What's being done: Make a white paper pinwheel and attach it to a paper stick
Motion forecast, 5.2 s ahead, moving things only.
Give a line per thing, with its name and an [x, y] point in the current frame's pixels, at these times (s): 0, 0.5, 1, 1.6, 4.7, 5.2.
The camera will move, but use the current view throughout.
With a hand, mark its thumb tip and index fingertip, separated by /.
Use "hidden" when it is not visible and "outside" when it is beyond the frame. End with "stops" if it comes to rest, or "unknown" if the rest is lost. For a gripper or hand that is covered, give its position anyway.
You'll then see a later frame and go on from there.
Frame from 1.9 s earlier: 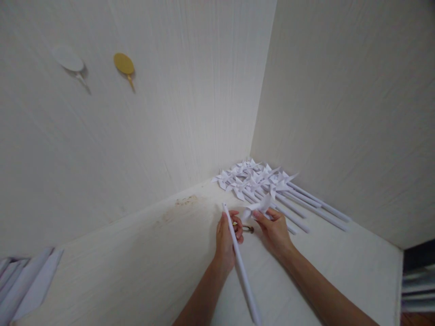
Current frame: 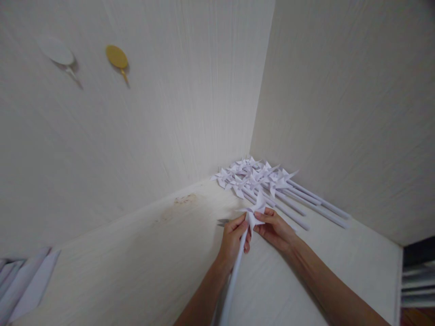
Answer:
white paper pinwheel head: [256, 211] [255, 212] [251, 206] [246, 202] [273, 198] [273, 198]
rolled white paper stick: [235, 270] [235, 270] [249, 268] [250, 265] [313, 235] [313, 235]
small metal thread snips: [224, 222] [224, 222] [224, 222] [224, 222] [199, 189] [197, 192]
left hand: [250, 219]/[255, 217] [249, 219]/[253, 226] [251, 220]/[254, 213] [249, 220]/[250, 210] unknown
right hand: [254, 215]/[252, 213] [250, 219]/[249, 216] [250, 214]/[250, 205] [254, 210]/[253, 199] [206, 186]/[201, 184] [204, 190]/[199, 187]

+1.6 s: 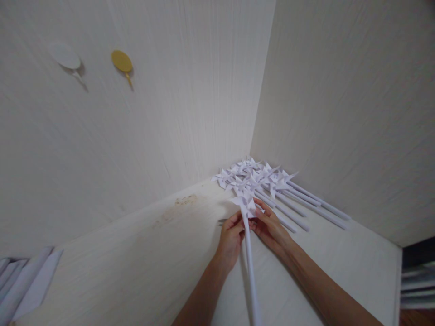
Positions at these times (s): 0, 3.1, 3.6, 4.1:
white paper pinwheel head: [246, 203] [273, 199] stops
rolled white paper stick: [250, 264] [313, 236] stops
small metal thread snips: [223, 222] [200, 190] stops
right hand: [254, 211]/[253, 200] [207, 186]/[202, 184] [204, 191]/[200, 188] [227, 221]/[222, 212]

